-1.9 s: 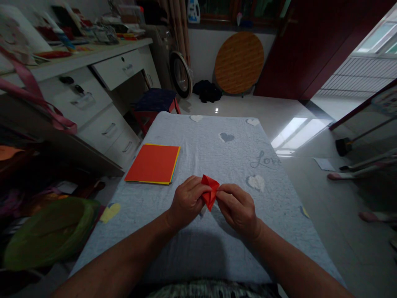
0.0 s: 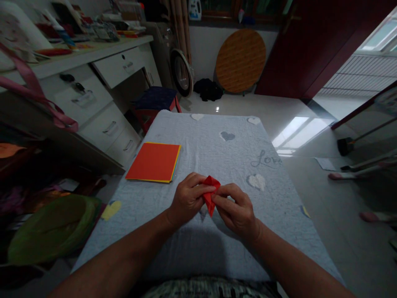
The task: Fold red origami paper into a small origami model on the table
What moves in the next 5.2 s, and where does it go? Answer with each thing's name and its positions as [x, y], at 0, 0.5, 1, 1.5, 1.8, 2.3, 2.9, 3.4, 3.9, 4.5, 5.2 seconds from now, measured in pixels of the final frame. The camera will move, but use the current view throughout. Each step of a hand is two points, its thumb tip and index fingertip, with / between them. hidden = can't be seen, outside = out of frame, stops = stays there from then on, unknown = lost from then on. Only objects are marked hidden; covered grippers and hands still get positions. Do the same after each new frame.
folded red origami paper: [211, 194] [211, 192] [209, 186] [215, 186] [211, 191] [214, 189] [217, 190] [218, 190] stops
left hand: [213, 191]/[218, 190] [213, 190]/[217, 189] [207, 184]/[214, 179] [214, 193]/[208, 175] [208, 183]/[206, 167] [209, 180]/[210, 175] [211, 187]/[213, 187] [215, 193]/[217, 189] [214, 195]/[219, 189] stops
right hand: [218, 202]/[210, 202] [219, 202]/[212, 209] [220, 187]/[220, 183] [216, 186]/[221, 183] [216, 190]/[217, 187] [222, 187]/[219, 187] [232, 194]/[221, 185] [234, 196]/[228, 198] [233, 190]/[223, 193] [233, 193]/[229, 193] [230, 194]/[227, 198]

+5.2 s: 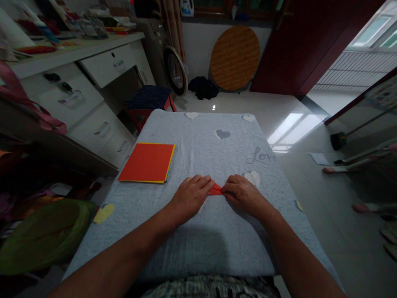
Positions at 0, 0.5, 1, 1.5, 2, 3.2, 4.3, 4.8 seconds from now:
left hand: [207, 191]/[214, 184] [206, 194]/[218, 187] [205, 194]/[216, 186] [203, 193]/[216, 185] [203, 194]/[215, 186] [205, 193]/[210, 183] [201, 187]/[201, 170] [199, 174]/[201, 168]
right hand: [225, 192]/[222, 196] [230, 191]/[220, 193] [235, 194]/[220, 196] [233, 193]/[217, 189] [236, 197]/[221, 197] [225, 195]/[218, 193] [219, 195]/[221, 191] [220, 187]/[209, 181]

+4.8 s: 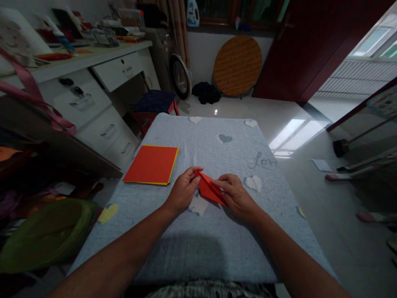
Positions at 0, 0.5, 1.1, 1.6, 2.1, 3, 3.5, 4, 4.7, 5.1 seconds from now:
folded red origami paper: [210, 190] [214, 195] [216, 197] [215, 192] [212, 187] [210, 185] [215, 183] [214, 188] [212, 192] [211, 190]
left hand: [202, 177]/[204, 171] [210, 193]/[212, 188] [212, 205]/[215, 196] [211, 198]/[213, 198] [216, 194]/[216, 193] [213, 192]/[214, 191] [213, 187]/[212, 188] [209, 187]/[214, 181] [206, 187]/[205, 189] [205, 185]/[206, 181]
right hand: [223, 191]/[211, 185] [222, 194]/[211, 192] [226, 192]/[212, 187] [225, 193]/[212, 187] [217, 190]/[216, 194] [221, 190]/[223, 188] [218, 189]/[215, 184] [226, 192]/[218, 185] [216, 186]/[213, 188] [217, 184]/[216, 183]

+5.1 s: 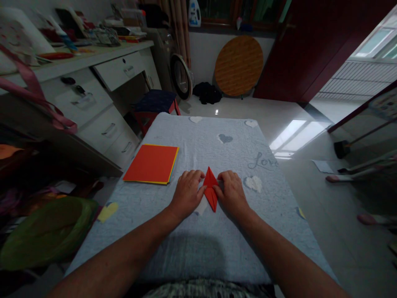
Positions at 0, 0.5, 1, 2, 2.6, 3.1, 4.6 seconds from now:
left hand: [205, 185]/[205, 181] [204, 195]/[206, 192] [200, 195]/[202, 196] [207, 181]/[205, 175] [200, 192]/[204, 187] [204, 185]/[202, 185] [193, 201]/[205, 189]
right hand: [217, 184]/[216, 183] [216, 194]/[210, 192] [223, 187]/[218, 188] [220, 193]/[208, 184] [214, 189]/[209, 191] [216, 185]/[212, 186] [213, 198]/[206, 190]

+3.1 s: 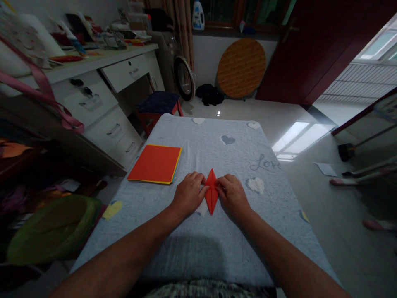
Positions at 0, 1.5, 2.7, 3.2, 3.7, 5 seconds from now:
folded red origami paper: [212, 191] [211, 192] [210, 190] [210, 189] [213, 186] [215, 181]
left hand: [206, 186]/[205, 186] [195, 202]/[207, 189] [201, 192]/[205, 186] [209, 179]/[204, 183] [208, 177]/[206, 182] [212, 185]/[208, 177]
right hand: [218, 186]/[215, 187] [215, 199]/[208, 190] [222, 193]/[216, 190] [223, 191]/[216, 185] [225, 190]/[221, 189] [223, 188]/[222, 182]

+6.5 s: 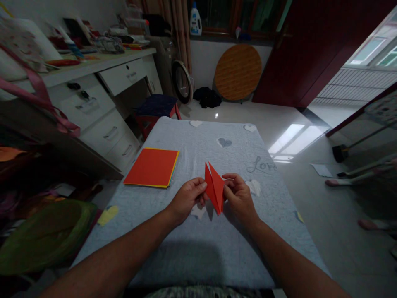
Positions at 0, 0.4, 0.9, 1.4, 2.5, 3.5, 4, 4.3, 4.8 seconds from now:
folded red origami paper: [215, 188] [216, 186] [214, 186] [216, 188] [212, 187] [211, 187] [209, 185] [206, 186] [209, 192]
left hand: [209, 184]/[207, 190] [206, 184]/[203, 179] [209, 185]/[206, 185] [209, 191]/[209, 188] [207, 187]/[202, 181] [211, 187]/[211, 187] [213, 192]/[213, 185] [214, 193]/[215, 190] [214, 193]/[214, 192]
right hand: [220, 185]/[222, 180] [221, 182]/[218, 181] [219, 184]/[218, 185] [222, 183]/[222, 188] [221, 189]/[215, 189] [214, 192]/[216, 182] [216, 191]/[215, 188] [216, 193]/[215, 192] [216, 190]/[218, 193]

